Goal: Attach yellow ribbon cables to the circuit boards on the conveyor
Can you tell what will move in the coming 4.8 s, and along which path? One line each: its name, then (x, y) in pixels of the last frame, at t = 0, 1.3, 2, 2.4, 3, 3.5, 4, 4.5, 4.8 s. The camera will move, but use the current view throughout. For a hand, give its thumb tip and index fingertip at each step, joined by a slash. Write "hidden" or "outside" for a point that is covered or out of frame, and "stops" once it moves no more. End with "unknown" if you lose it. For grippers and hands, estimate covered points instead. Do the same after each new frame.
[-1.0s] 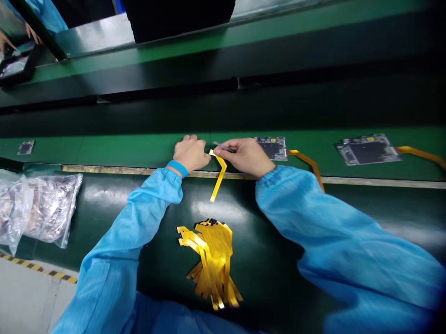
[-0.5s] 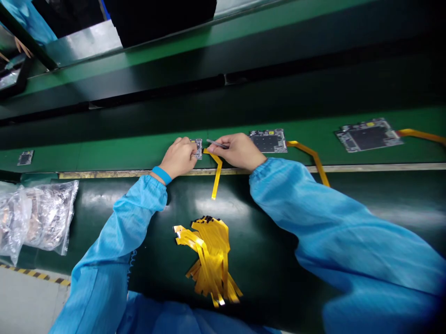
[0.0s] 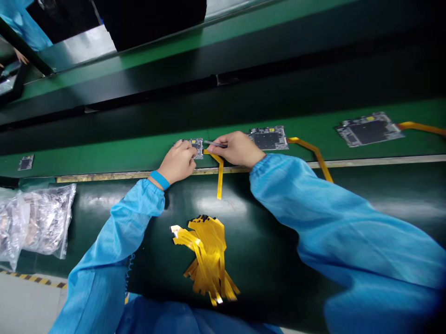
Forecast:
yellow ribbon cable: (221, 167) (242, 169) (263, 157) stops
small gray pointed tool: (215, 144) (233, 143) hidden hidden hidden (160, 182) stops
left hand: (189, 159)/(194, 159) (230, 170)/(220, 151) (189, 162)/(189, 155) (166, 169)/(180, 167) (178, 177)/(180, 175) stops
right hand: (204, 150)/(209, 152) (218, 146)/(222, 148) (201, 158)/(206, 165) (157, 182)/(164, 187) (158, 184)/(159, 190) stops

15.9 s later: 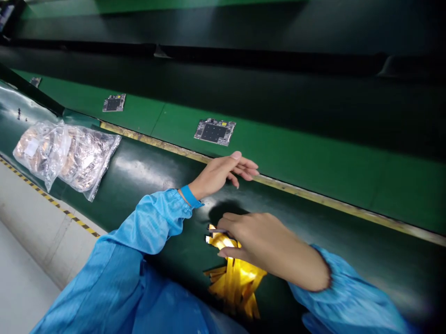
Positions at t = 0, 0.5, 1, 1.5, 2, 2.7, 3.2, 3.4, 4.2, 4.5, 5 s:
yellow ribbon cable: hidden hidden hidden (329, 177) (322, 167) (317, 170) (331, 174) (334, 175) (358, 181) (364, 184) (386, 192)
small gray pointed tool: (219, 231) (228, 229) (286, 200) (300, 143) (292, 138) (293, 143) (304, 145) (309, 146) (321, 147) (328, 151) (345, 157)
left hand: (242, 146)/(256, 171) (244, 147)/(256, 170) (246, 151)/(243, 159) (246, 138)/(241, 137) (250, 140)/(245, 141) (251, 160)/(252, 154) (257, 167)/(258, 158) (261, 169)/(262, 159) (292, 180)/(295, 155) (305, 183)/(303, 154) (317, 187)/(311, 159)
right hand: (225, 246)/(224, 237) (223, 231)/(229, 237) (258, 205)/(249, 208) (277, 145)/(267, 153) (268, 141)/(268, 149) (273, 144)/(273, 150) (280, 146)/(280, 152) (285, 147)/(284, 154) (295, 150)/(296, 156) (304, 150)/(302, 157) (314, 153)/(314, 157)

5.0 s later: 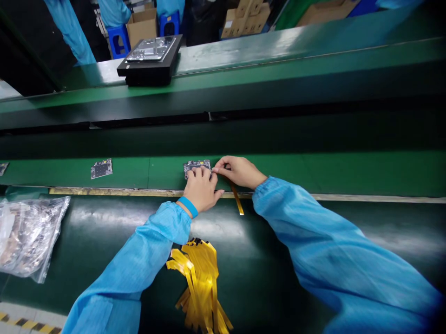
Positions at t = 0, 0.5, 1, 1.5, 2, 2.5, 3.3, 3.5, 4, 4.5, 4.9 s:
yellow ribbon cable: (233, 186) (240, 195) (205, 195) stops
yellow ribbon cable: hidden hidden hidden hidden (165, 208) (159, 180) (164, 178) (166, 177) (170, 177) (178, 181) (181, 180)
small gray pointed tool: (226, 167) (233, 168) (185, 251) (188, 247) (168, 191) (157, 164) (160, 162) (161, 163) (164, 161) (168, 164) (173, 163)
left hand: (222, 191)/(212, 173) (199, 189)/(199, 183) (165, 203)/(167, 200) (139, 188)/(142, 187) (136, 170)/(136, 169) (137, 168)/(139, 170) (141, 179)/(145, 177) (145, 181)/(149, 176) (163, 183)/(157, 169) (169, 184)/(161, 168) (170, 185)/(165, 171)
right hand: (212, 169)/(215, 171) (216, 172)/(221, 173) (181, 253)/(184, 251) (178, 249)/(183, 258) (152, 198)/(161, 200) (147, 170)/(152, 171) (153, 168)/(156, 169) (155, 167)/(158, 170) (158, 166)/(162, 170) (161, 166)/(161, 168) (166, 166)/(168, 168)

